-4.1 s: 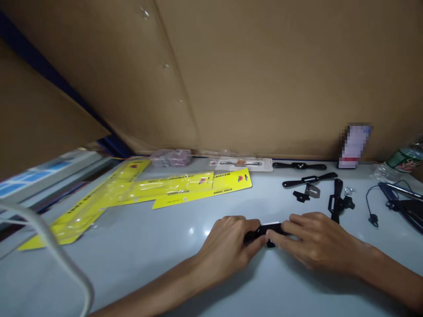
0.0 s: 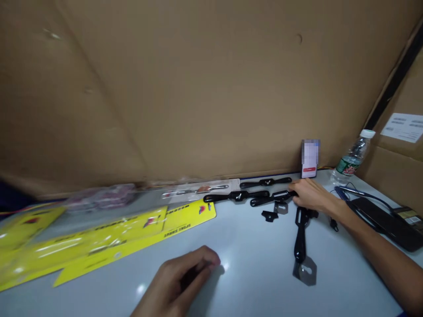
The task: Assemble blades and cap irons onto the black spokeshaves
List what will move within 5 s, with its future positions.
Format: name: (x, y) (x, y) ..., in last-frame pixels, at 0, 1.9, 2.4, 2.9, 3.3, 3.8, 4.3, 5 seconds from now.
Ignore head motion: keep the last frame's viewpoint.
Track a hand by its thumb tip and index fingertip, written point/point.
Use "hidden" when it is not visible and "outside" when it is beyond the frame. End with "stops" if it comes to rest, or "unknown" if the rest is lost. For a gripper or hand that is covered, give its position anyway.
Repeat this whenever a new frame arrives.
black spokeshave body: (280, 195) (234, 264) (235, 263) (233, 263) (233, 259) (233, 259) (232, 258) (233, 256)
gray slotted blade: (281, 208) (284, 204) (279, 202) (241, 250) (230, 278) (233, 268) stops
right hand: (294, 195)/(293, 194) (281, 206)/(280, 202) (282, 203)/(282, 194) (246, 243)/(249, 249) (244, 293)/(242, 300) (245, 280)/(245, 293) (244, 272)/(243, 272) (246, 275)/(241, 279)

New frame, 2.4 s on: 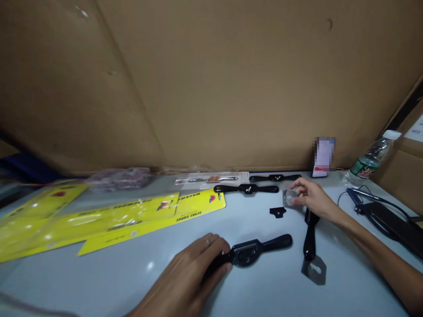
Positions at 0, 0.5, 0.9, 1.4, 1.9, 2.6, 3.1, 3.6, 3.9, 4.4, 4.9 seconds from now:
gray slotted blade: (290, 197) (255, 240) (245, 266) (247, 257) stops
left hand: (228, 255)/(231, 259) (226, 263)/(232, 262) (226, 260)/(230, 262) (226, 263)/(226, 268) (224, 262)/(226, 266) (222, 264)/(245, 250) (215, 268)/(248, 264) (218, 265)/(248, 267) (220, 263)/(253, 258) (221, 257)/(245, 227) (222, 258)/(246, 228)
right hand: (292, 199)/(293, 190) (258, 234)/(261, 240) (258, 282)/(253, 288) (258, 270)/(255, 281) (256, 261)/(253, 261) (258, 265)/(251, 268) (262, 266)/(255, 274) (259, 270)/(257, 279) (284, 205)/(279, 208) (283, 215)/(276, 204) (282, 218)/(282, 205)

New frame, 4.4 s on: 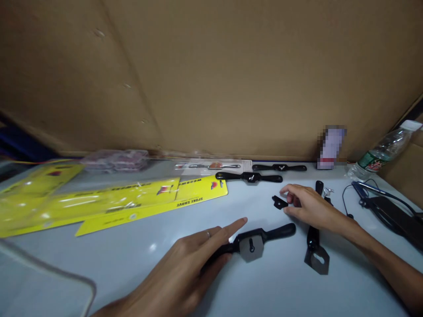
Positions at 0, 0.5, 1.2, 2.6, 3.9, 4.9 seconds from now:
black cap iron: (280, 203) (285, 201) (264, 226) (269, 263) (252, 244) hidden
left hand: (223, 247)/(248, 218) (223, 247)/(249, 218) (224, 252)/(245, 214) (223, 250)/(244, 213) (224, 251)/(245, 250) unknown
right hand: (286, 207)/(279, 196) (285, 210)/(285, 197) (262, 234)/(262, 215) (280, 254)/(271, 261) (257, 235)/(255, 244) unknown

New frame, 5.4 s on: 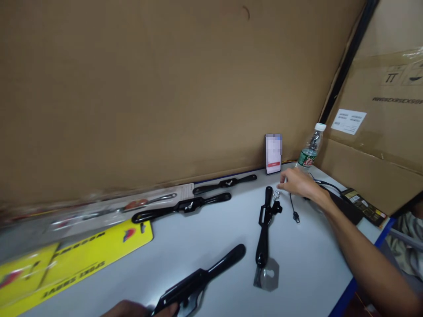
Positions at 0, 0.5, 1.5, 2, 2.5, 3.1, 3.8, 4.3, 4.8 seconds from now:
black cap iron: hidden (191, 296) (186, 302) (188, 300) (189, 297) (190, 300) (186, 307) (187, 304) (187, 302)
silver thumb screw: (280, 191) (284, 187) (164, 315) outside outside outside outside (165, 316) (168, 312)
right hand: (277, 185)/(280, 181) (277, 182)/(281, 184) (191, 300)/outside (190, 301)/outside (179, 310)/outside (192, 295)/(172, 313) (193, 296)/(188, 312) (177, 292)/(201, 305) (211, 285)/(187, 304)

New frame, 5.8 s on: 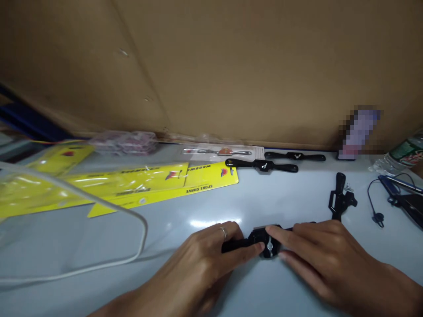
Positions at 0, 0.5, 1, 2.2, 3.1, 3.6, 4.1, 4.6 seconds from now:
left hand: (220, 258)/(271, 245) (215, 264)/(271, 247) (220, 256)/(272, 250) (222, 256)/(269, 246) (234, 249)/(262, 236) (229, 253)/(264, 262) (232, 250)/(261, 260) (236, 246)/(266, 251)
right hand: (287, 246)/(269, 239) (290, 240)/(280, 250) (288, 263)/(280, 279) (291, 254)/(262, 238) (271, 251)/(278, 270) (277, 249)/(276, 253) (278, 253)/(281, 257) (284, 249)/(273, 236)

